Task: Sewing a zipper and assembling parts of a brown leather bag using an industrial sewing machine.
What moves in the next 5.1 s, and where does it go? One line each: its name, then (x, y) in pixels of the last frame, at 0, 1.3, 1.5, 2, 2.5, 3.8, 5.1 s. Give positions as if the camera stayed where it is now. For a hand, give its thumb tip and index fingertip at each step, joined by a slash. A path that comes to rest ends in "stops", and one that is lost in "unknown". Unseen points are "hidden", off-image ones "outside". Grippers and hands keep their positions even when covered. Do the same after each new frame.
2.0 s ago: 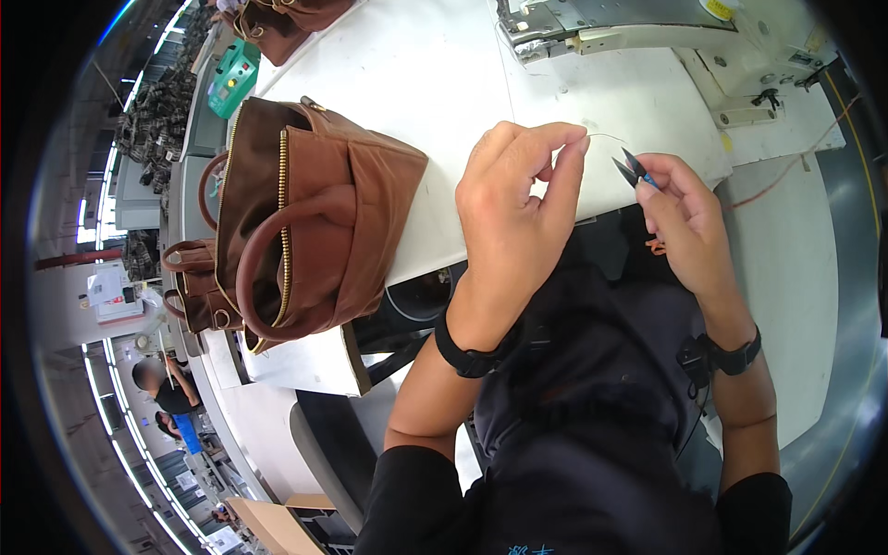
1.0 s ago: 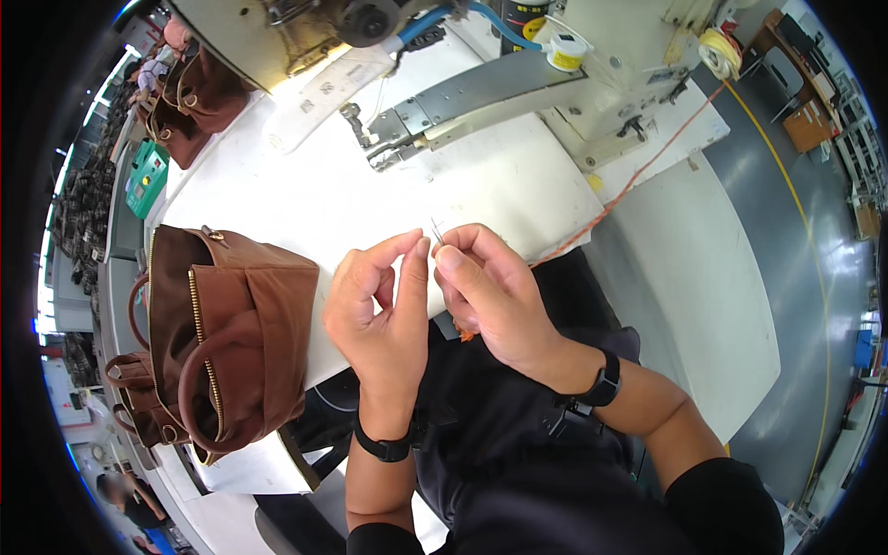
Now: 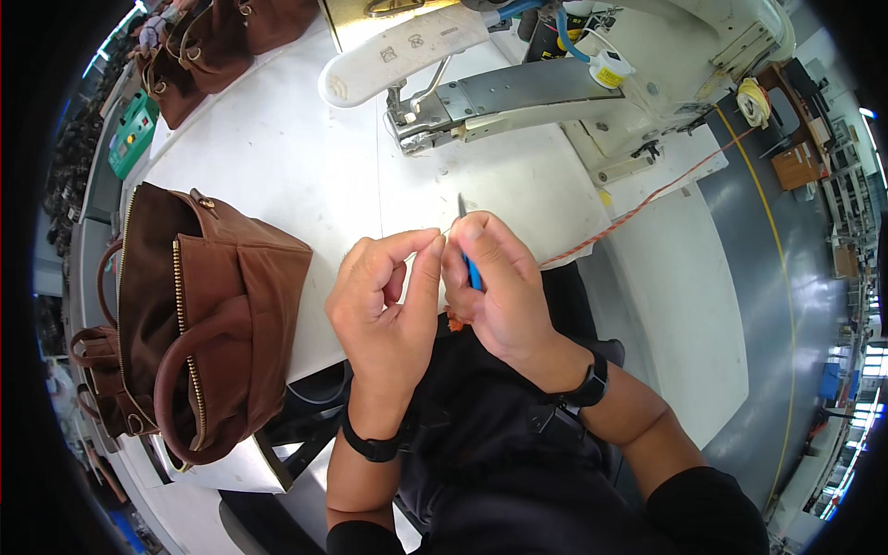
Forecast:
blue thread snips: (469, 255) (494, 181) (490, 182) (500, 199) (507, 195) (494, 187) hidden
thin sewing thread: (447, 230) (385, 116) (381, 138) (371, 211) hidden hidden hidden
left hand: (433, 249)/(429, 236) (386, 130)/(386, 122) (392, 135)/(389, 127) (406, 351)/(374, 322) (351, 408)/(341, 393) (385, 132)/(384, 121) (390, 127)/(388, 112)
right hand: (462, 228)/(447, 244) (485, 202)/(494, 170) (489, 201)/(492, 174) (502, 213)/(501, 188) (502, 211)/(509, 189) (496, 203)/(494, 178) unknown

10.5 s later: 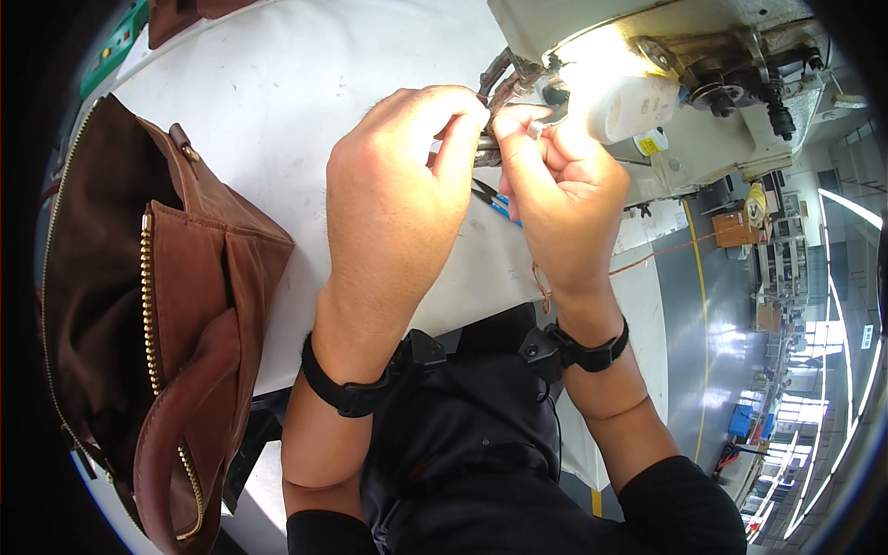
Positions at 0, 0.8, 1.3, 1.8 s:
left hand: (466, 120)/(468, 108) (472, 138)/(469, 118) (471, 207)/(469, 191) (431, 210)/(455, 196)
right hand: (503, 127)/(497, 137) (506, 142)/(511, 144) (513, 294)/(513, 291) (500, 297)/(490, 302)

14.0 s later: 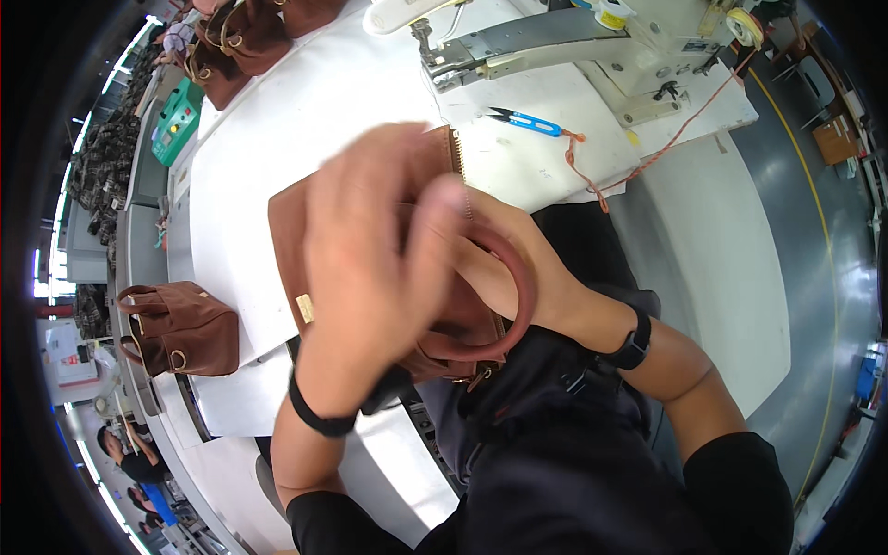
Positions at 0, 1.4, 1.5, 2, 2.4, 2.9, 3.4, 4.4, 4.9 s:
brown leather zippered handbag: (400, 264) (400, 246) (401, 244) (398, 245) (399, 247) (386, 262) (372, 266) (371, 254) (377, 248)
left hand: (451, 193)/(420, 140) (407, 128)/(406, 140) (407, 129)/(406, 141) (407, 128)/(407, 143) (406, 130)/(409, 143) (366, 180)/(367, 154) (337, 216)/(321, 215) (356, 148)/(348, 124) (378, 141)/(375, 134)
right hand: (434, 252)/(413, 192) (447, 189)/(418, 190) (449, 186)/(418, 191) (443, 187)/(423, 190) (446, 189)/(426, 193) (417, 194)/(408, 169) (408, 269)/(390, 220) (413, 191)/(396, 190) (425, 162)/(412, 166)

